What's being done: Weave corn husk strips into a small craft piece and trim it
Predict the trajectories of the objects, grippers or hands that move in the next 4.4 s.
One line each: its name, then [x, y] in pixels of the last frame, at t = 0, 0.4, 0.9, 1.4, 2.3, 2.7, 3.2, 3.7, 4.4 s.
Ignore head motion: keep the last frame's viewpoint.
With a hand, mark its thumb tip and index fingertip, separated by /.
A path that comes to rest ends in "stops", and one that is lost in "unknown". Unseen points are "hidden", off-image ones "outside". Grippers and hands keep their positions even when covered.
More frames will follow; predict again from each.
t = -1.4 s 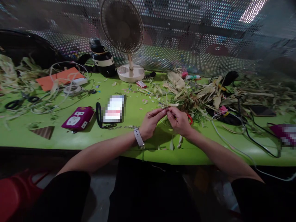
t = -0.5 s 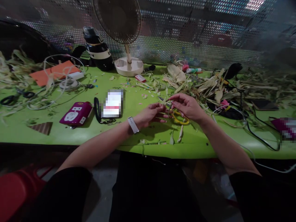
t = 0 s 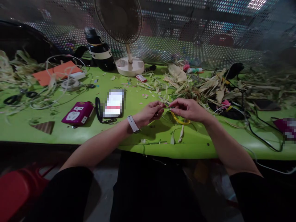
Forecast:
woven corn husk strip piece: [166, 105] [167, 105] [166, 113] [168, 108] [169, 108] [171, 117] [176, 111] [166, 105] [166, 101]
left hand: [166, 106]/[162, 107] [161, 102]/[159, 104] [166, 110]/[164, 111] [168, 110]/[166, 113] [166, 109]/[164, 112] [169, 124]/[169, 127] [173, 115]/[171, 119] [163, 104]/[162, 108] [163, 100]/[164, 104]
right hand: [172, 111]/[169, 110] [177, 107]/[178, 109] [168, 115]/[170, 117] [174, 108]/[176, 110] [177, 102]/[178, 104] [173, 115]/[173, 116] [170, 108]/[173, 110] [168, 108]/[170, 110] [169, 105]/[170, 108]

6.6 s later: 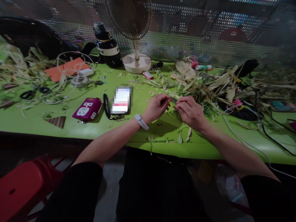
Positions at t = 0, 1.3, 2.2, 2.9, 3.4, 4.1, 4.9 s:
woven corn husk strip piece: [173, 102] [176, 103] [172, 103] [181, 114] [175, 100] stops
left hand: [173, 100]/[171, 104] [178, 103]/[175, 106] [173, 100]/[170, 102] [177, 124]/[182, 125] [173, 99]/[172, 99] stops
right hand: [175, 108]/[175, 109] [178, 110]/[177, 111] [176, 108]/[175, 108] [179, 110]/[181, 112] [176, 104]/[177, 107] [175, 103]/[176, 107] [175, 101]/[180, 98]

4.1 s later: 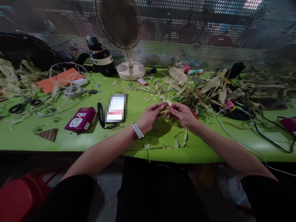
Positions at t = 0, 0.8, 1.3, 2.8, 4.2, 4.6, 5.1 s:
woven corn husk strip piece: [167, 105] [168, 105] [167, 108] [167, 109] [171, 108] [171, 110] [171, 113]
left hand: [166, 105]/[165, 105] [166, 105]/[165, 106] [166, 105]/[165, 107] [167, 107]/[165, 108] [168, 116]/[169, 118] [169, 117]/[168, 120] [171, 118]/[168, 119]
right hand: [169, 109]/[171, 112] [170, 107]/[174, 103] [168, 109]/[169, 111] [170, 111]/[171, 114] [171, 103]/[175, 108] [171, 105]/[174, 108] [171, 106]/[173, 109]

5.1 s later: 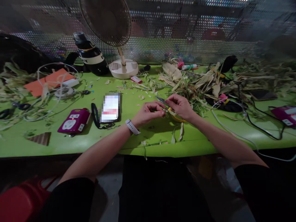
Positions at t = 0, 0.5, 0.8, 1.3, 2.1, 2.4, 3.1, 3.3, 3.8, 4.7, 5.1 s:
woven corn husk strip piece: [166, 109] [168, 110] [168, 110] [167, 109] [162, 110] [164, 110] [161, 115] [163, 115] [164, 113] stops
left hand: [166, 114]/[163, 115] [167, 116]/[163, 118] [165, 114]/[161, 116] [165, 112]/[160, 113] [162, 108]/[160, 107] [165, 113]/[162, 108] [166, 122]/[165, 115] [165, 120]/[165, 113] [165, 114]/[162, 111] [167, 115]/[164, 118] [166, 113]/[162, 113]
right hand: [165, 102]/[168, 105] [168, 100]/[170, 102] [168, 98]/[171, 101] [166, 101]/[167, 104] [164, 105]/[165, 108] [164, 105]/[165, 107] [161, 114]/[162, 115] [163, 112]/[162, 112] [162, 109]/[162, 109] [163, 108]/[163, 105] [163, 108]/[164, 105]

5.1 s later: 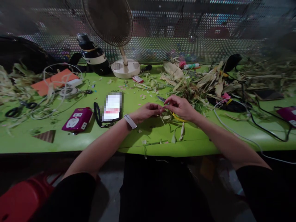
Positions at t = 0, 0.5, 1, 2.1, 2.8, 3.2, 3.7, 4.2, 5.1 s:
left hand: [166, 112]/[163, 113] [163, 107]/[159, 105] [165, 111]/[163, 111] [168, 113]/[163, 113] [165, 109]/[159, 108] [164, 110]/[159, 109] [163, 110]/[158, 106] stops
right hand: [164, 108]/[165, 105] [164, 110]/[162, 108] [166, 104]/[166, 100] [163, 103]/[168, 111] [165, 107]/[168, 108] [166, 116]/[168, 115] [166, 118]/[168, 118] [165, 120]/[165, 120] [164, 115]/[164, 115]

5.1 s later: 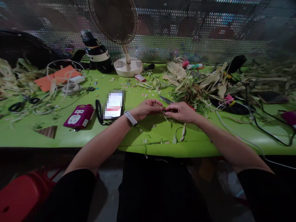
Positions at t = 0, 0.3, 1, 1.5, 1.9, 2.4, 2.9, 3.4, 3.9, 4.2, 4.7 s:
woven corn husk strip piece: [164, 112] [164, 113] [167, 108] [166, 107] [167, 106] [167, 106] [166, 105] stops
right hand: [165, 115]/[165, 115] [165, 115]/[164, 117] [169, 107]/[168, 109] [168, 106]/[167, 107] [170, 104]/[170, 106] [169, 106]/[168, 106] [168, 104]/[167, 103] [169, 105]/[171, 105] [168, 104]/[172, 102] [169, 103]/[168, 103] [170, 102]/[169, 104]

